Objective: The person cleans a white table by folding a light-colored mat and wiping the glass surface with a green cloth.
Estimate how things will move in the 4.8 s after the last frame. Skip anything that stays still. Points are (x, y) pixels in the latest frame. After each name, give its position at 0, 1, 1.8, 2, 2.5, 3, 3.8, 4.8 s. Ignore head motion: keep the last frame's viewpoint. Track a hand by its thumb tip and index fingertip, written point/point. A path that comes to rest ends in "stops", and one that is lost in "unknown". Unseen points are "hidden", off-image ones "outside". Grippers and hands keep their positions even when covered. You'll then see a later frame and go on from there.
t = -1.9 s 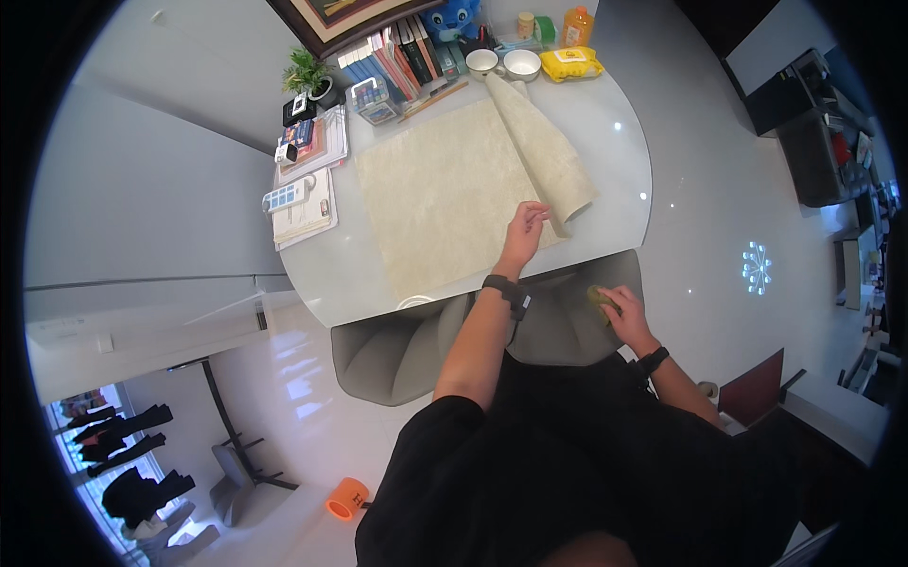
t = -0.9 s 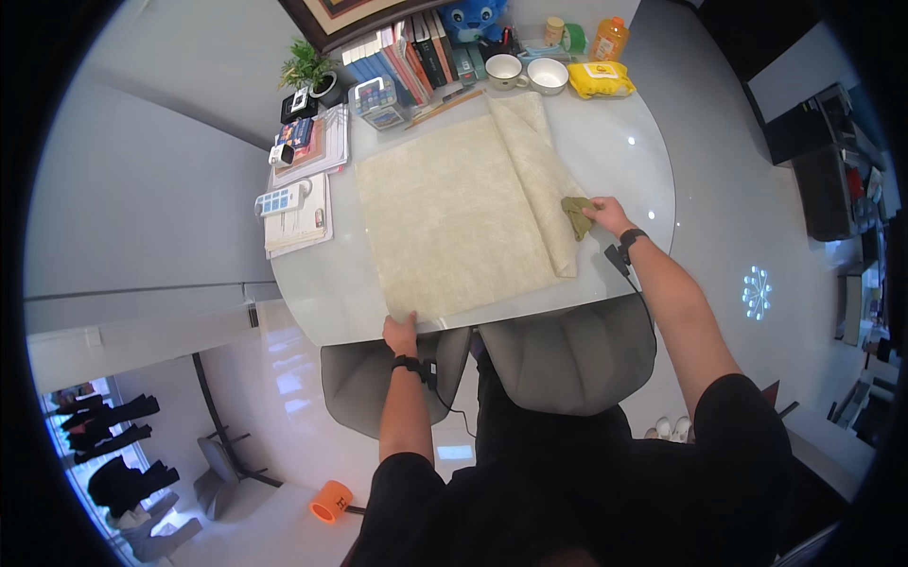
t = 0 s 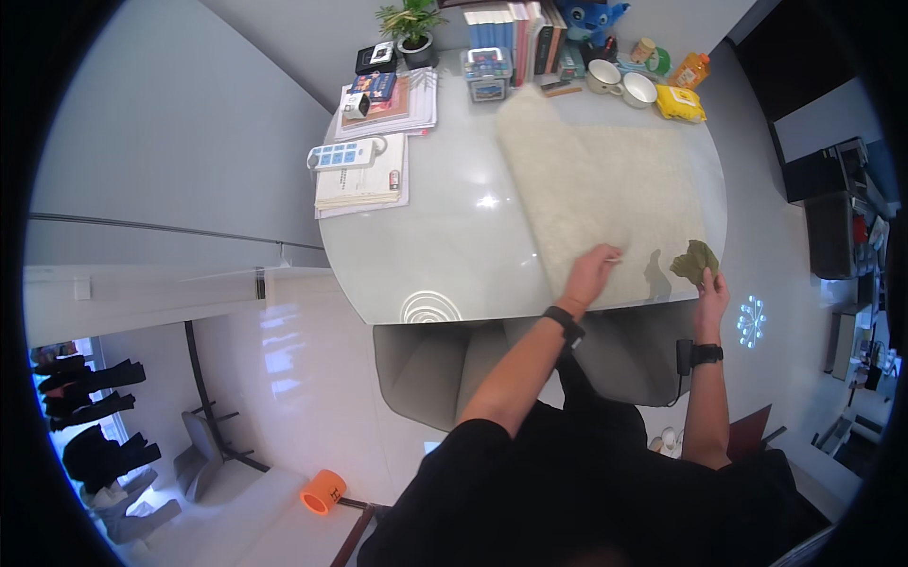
beige table mat: (603, 206) (623, 201) stops
green cleaning cloth: (694, 262) (516, 231) (514, 267) (511, 296) (492, 295) (471, 297) (498, 168) (435, 239)
left hand: (612, 261)/(613, 253) (524, 295)/(523, 276) (347, 368)/(336, 355) (367, 301)/(356, 286) (370, 295)/(345, 278) (399, 326)/(350, 277) unknown
right hand: (707, 268)/(704, 261) (524, 254)/(510, 241) (519, 291)/(509, 279) (514, 314)/(505, 305) (497, 302)/(496, 297) (483, 303)/(481, 296) (494, 179)/(497, 174) (441, 246)/(439, 242)

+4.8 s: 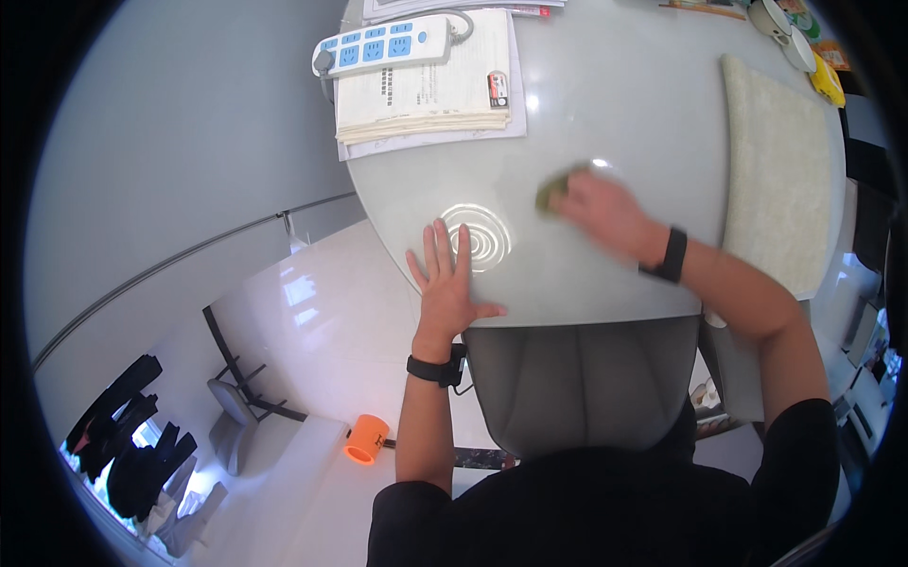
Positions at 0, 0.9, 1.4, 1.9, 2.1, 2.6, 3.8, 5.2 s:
green cleaning cloth: (558, 189) (524, 225) (637, 47) (554, 67) (534, 44) (554, 45) outside hidden
right hand: (568, 202)/(563, 194) (532, 245)/(529, 238) (625, 48)/(631, 47) (551, 84)/(551, 74) (533, 57)/(536, 49) (549, 60)/(550, 51) (589, 3)/outside outside

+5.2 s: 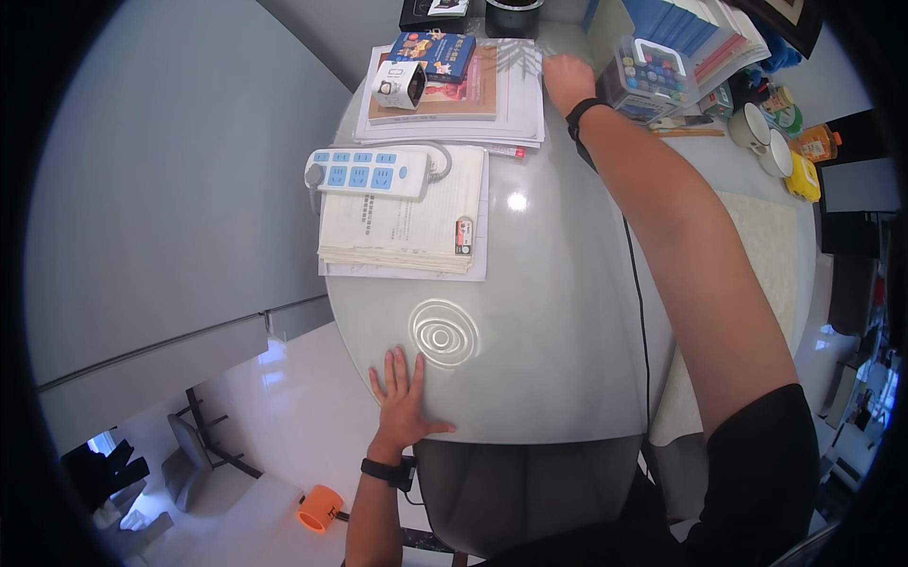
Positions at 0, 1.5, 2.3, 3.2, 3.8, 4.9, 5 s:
green cleaning cloth: hidden (575, 176) (576, 193) (556, 158) (548, 149) (616, 147) (521, 264)
left hand: (454, 430)/(415, 356) (436, 396)/(416, 362) (463, 431)/(409, 365) unknown
right hand: (552, 69)/(551, 73) (586, 198)/(582, 188) (591, 206)/(579, 193) (573, 176)/(573, 173) (566, 165)/(564, 162) (613, 163)/(615, 153) (531, 280)/(522, 267)

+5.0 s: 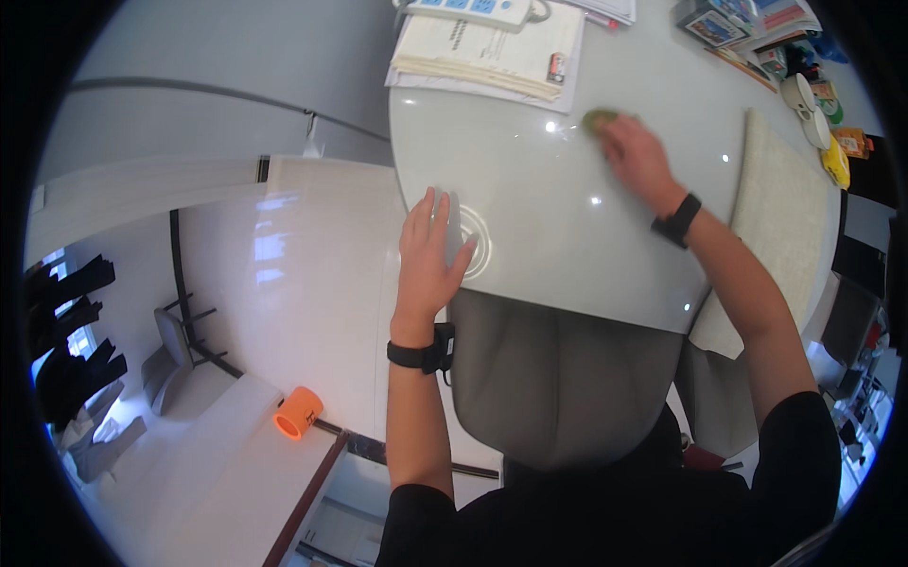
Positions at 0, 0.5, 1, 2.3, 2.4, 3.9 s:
green cleaning cloth: (599, 122) (471, 128) (490, 150) (482, 203) (484, 192) (437, 111)
left hand: (468, 244)/(444, 194) (431, 235)/(405, 201) (437, 236)/(413, 205) (426, 222)/(407, 197) (430, 223)/(410, 198) (460, 266)/(429, 218)
right hand: (606, 140)/(599, 125) (488, 143)/(476, 130) (507, 166)/(493, 155) (504, 216)/(500, 210) (501, 206)/(498, 200) (446, 130)/(437, 117)

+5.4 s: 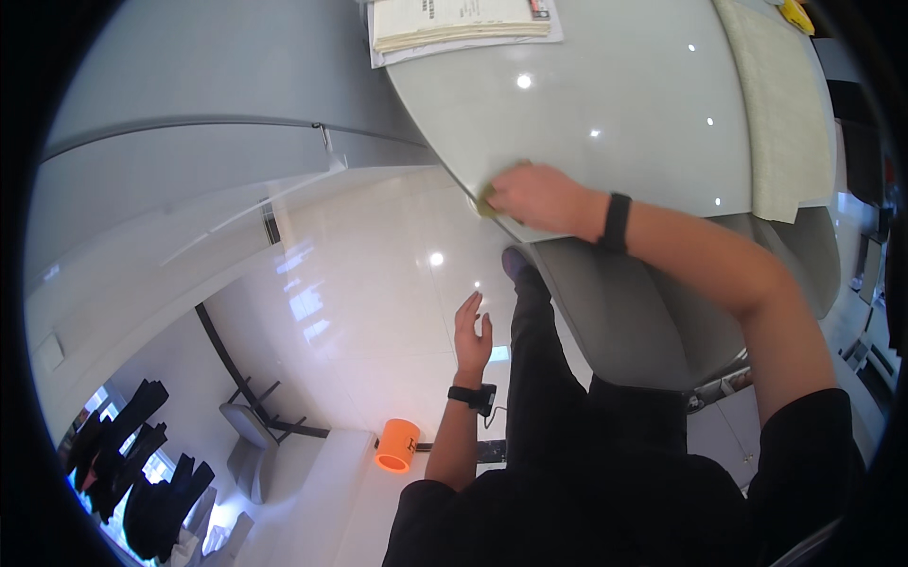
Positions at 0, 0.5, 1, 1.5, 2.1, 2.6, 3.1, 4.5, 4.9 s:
beige table mat: (786, 113) (786, 113) (786, 113) (772, 106) (784, 108) (786, 101) (752, 94) (763, 87) (756, 92)
green cleaning cloth: (491, 198) (712, 304) (819, 340) (760, 178) (769, 174) (800, 195) (788, 175) (794, 175) (776, 157)
left hand: (487, 314)/(481, 292) (493, 368)/(498, 349) (628, 461)/(653, 456) (729, 393)/(747, 372) (733, 291)/(736, 255) (734, 159)/(723, 150) (653, 186)/(619, 181) (640, 165)/(641, 130) (643, 165)/(640, 135)
right hand: (510, 204)/(500, 199) (733, 304)/(734, 285) (826, 355)/(825, 343) (781, 179)/(772, 176) (779, 180)/(773, 177) (819, 176)/(809, 160) (792, 173)/(785, 172) (800, 180)/(796, 185) (786, 159)/(784, 154)

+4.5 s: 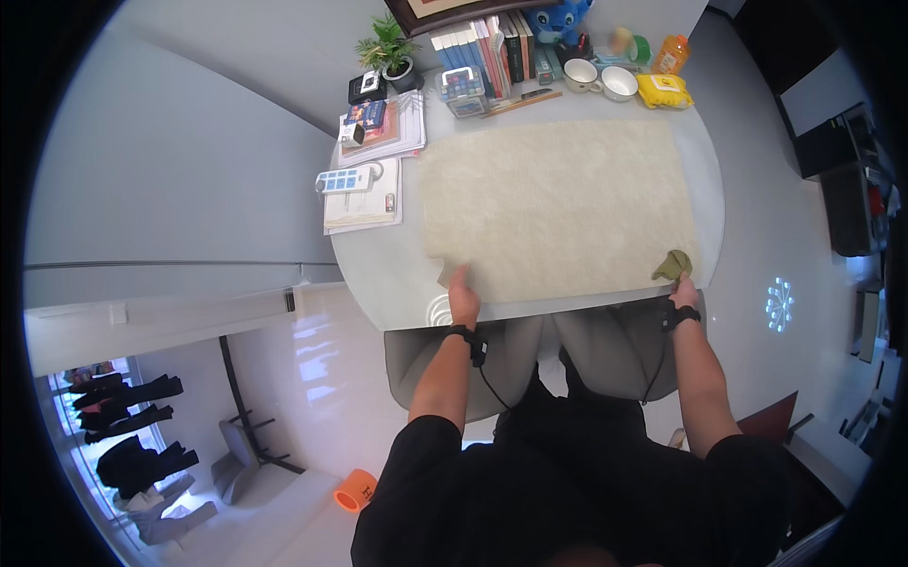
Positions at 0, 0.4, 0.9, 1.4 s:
green cleaning cloth: (672, 265) (658, 253) (693, 252) (814, 296)
left hand: (462, 290)/(464, 266) (467, 289)/(467, 269) (469, 280)/(463, 263) (239, 491)/(228, 476)
right hand: (680, 268)/(675, 275) (667, 252)/(671, 246) (696, 254)/(696, 245) (822, 339)/(826, 326)

